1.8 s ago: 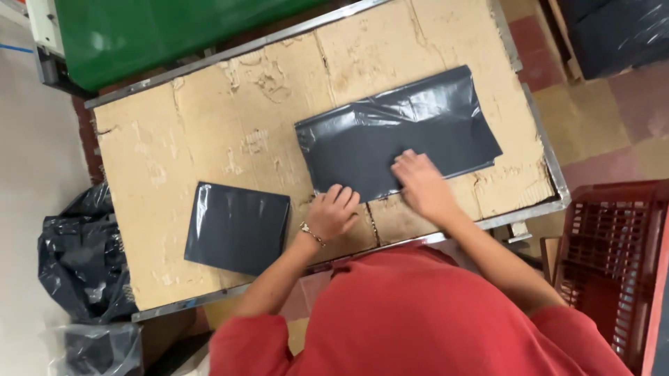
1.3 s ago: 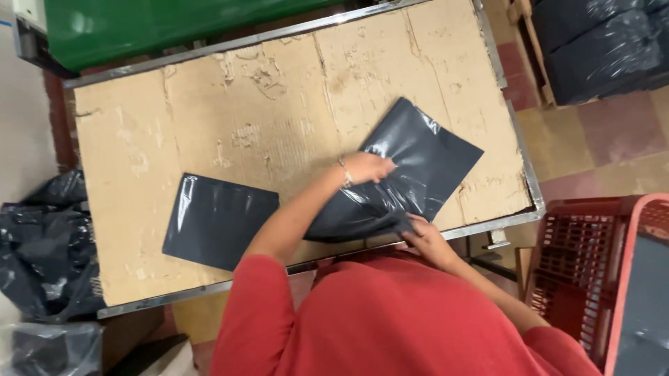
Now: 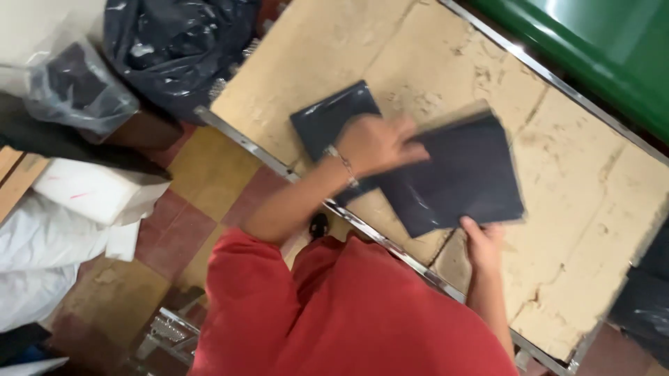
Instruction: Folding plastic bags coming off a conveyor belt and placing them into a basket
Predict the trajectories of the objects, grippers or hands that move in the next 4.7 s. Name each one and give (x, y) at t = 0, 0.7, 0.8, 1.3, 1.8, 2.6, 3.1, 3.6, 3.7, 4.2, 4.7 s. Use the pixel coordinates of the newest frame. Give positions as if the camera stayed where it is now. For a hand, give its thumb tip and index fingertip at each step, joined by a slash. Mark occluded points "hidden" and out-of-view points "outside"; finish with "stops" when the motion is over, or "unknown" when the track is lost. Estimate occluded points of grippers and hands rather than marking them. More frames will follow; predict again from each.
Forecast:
black plastic bags: (455, 175) (354, 140) (356, 137) (366, 150) (460, 298) outside outside hidden hidden hidden hidden
left hand: (426, 156)/(402, 134) (349, 112)/(332, 79) (359, 128)/(342, 85) (388, 131)/(392, 110) (475, 268)/(482, 184) outside (473, 357)/(477, 356) (413, 259)/(416, 254) (399, 241)/(404, 234) (337, 157)/(342, 153) (378, 119)/(380, 101)
right hand: (467, 220)/(474, 205) (344, 179)/(360, 152) (317, 187)/(322, 158) (387, 156)/(429, 127) (485, 324)/(504, 318) outside outside outside (616, 319)/(665, 340) (467, 189)/(490, 185) (462, 186)/(490, 184)

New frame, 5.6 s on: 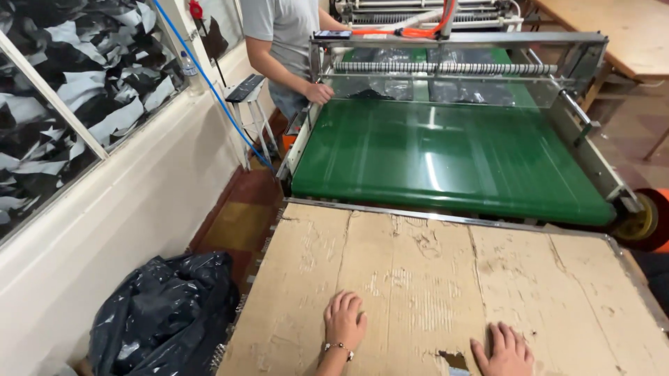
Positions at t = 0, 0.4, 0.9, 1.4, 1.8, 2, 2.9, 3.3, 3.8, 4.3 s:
black plastic bags: (376, 78) (376, 78) (376, 78) (376, 78) (376, 78) (376, 78) (360, 254) (351, 274) (366, 278) (362, 290)
left hand: (365, 316)/(362, 303) (366, 313)/(364, 302) (365, 315)/(364, 303) (375, 263)/(373, 260) (363, 218)/(366, 225) (351, 207)/(360, 213) outside (349, 281)/(353, 267) (329, 346)/(330, 341) outside
right hand: (473, 340)/(493, 323) (476, 339)/(494, 323) (478, 342)/(496, 324) (503, 289)/(498, 288) (505, 251)/(499, 249) (503, 227)/(491, 227) (418, 334)/(422, 350) (411, 373)/(426, 338) outside/(412, 356) (404, 362)/outside

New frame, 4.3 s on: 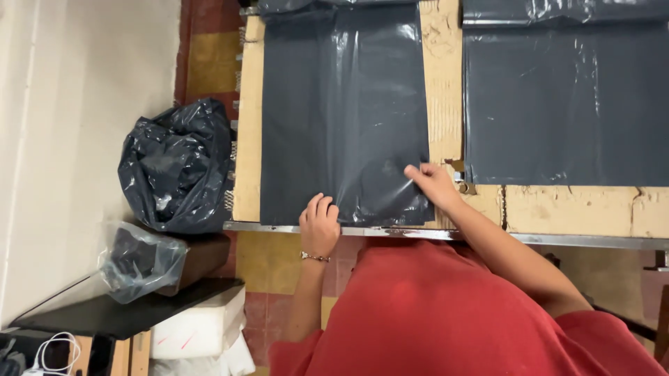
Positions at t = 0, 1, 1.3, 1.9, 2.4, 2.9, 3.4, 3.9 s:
black plastic bags: (345, 110) (375, 223) (358, 110) (366, 78) (362, 81) (368, 127) (376, 138) (375, 158)
left hand: (332, 212)/(334, 214) (252, 262)/(267, 257) (185, 46)/(223, 42) (299, 107)/(288, 107) (314, 86)/(335, 90) (297, 129)/(290, 127) (363, 160)/(341, 131) (355, 228)/(345, 225)
right hand: (407, 170)/(415, 182) (561, 214)/(548, 209) (472, 46)/(476, 41) (419, 28)/outside (415, 32)/(420, 15) (467, 146)/(452, 148) (391, 139)/(398, 103) (363, 231)/(356, 198)

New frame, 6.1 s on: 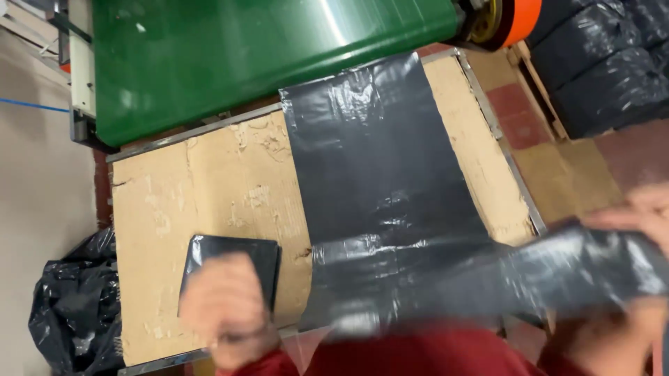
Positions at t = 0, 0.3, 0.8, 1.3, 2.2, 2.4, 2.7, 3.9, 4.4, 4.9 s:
black plastic bags: (397, 214) (371, 155) (376, 160) (374, 159) (385, 189) (384, 188) (397, 207) (293, 236) (251, 260) (241, 266)
left hand: (364, 302)/(360, 294) (320, 197)/(319, 197) (321, 176)/(303, 170) (371, 167)/(366, 158) (321, 209)/(311, 196) (345, 249)/(343, 239) (404, 271)/(400, 266) (209, 287)/(191, 284) (194, 276)/(183, 278) (209, 263)/(182, 259)

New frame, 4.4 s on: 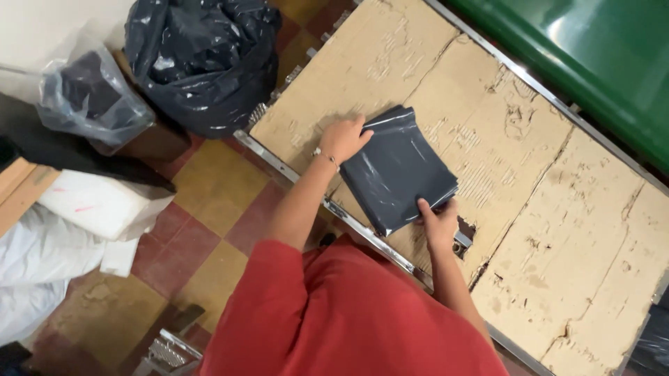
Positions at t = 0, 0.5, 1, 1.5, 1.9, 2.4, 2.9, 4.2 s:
black plastic bags: (397, 170) (398, 166) (482, 265) outside outside outside outside hidden
left hand: (372, 137)/(359, 128) (389, 141)/(371, 114) (470, 261)/(491, 263) outside outside outside outside (392, 167)/(395, 151)
right hand: (419, 200)/(437, 196) (357, 219)/(378, 184) (481, 285)/(506, 248) outside outside outside outside (517, 244)/(538, 244)

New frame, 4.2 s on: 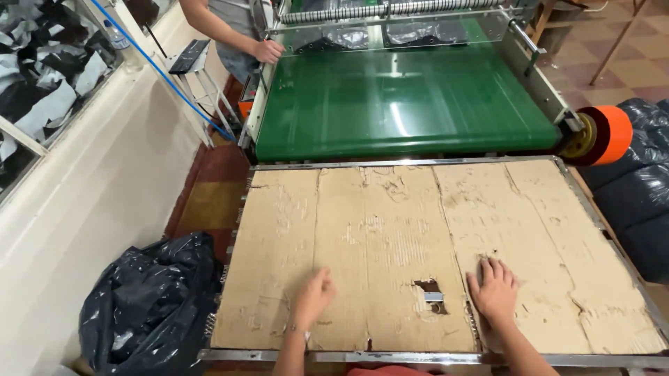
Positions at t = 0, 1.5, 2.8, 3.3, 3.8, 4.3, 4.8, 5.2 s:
black plastic bags: (332, 33) (332, 33) (326, 186) (303, 236) (309, 282) (330, 199) (341, 179) (332, 169)
left hand: (333, 287)/(328, 273) (333, 181)/(334, 185) (338, 318)/(327, 314) (350, 343)/(336, 305) outside (240, 183)/(259, 179) (292, 230)/(282, 227) (356, 236)/(344, 215)
right hand: (468, 270)/(483, 257) (455, 182)/(455, 186) (408, 275)/(412, 263) (384, 280)/(380, 263) (494, 347)/(477, 333) (416, 176)/(413, 178) (386, 189)/(399, 184) (377, 184)/(388, 179)

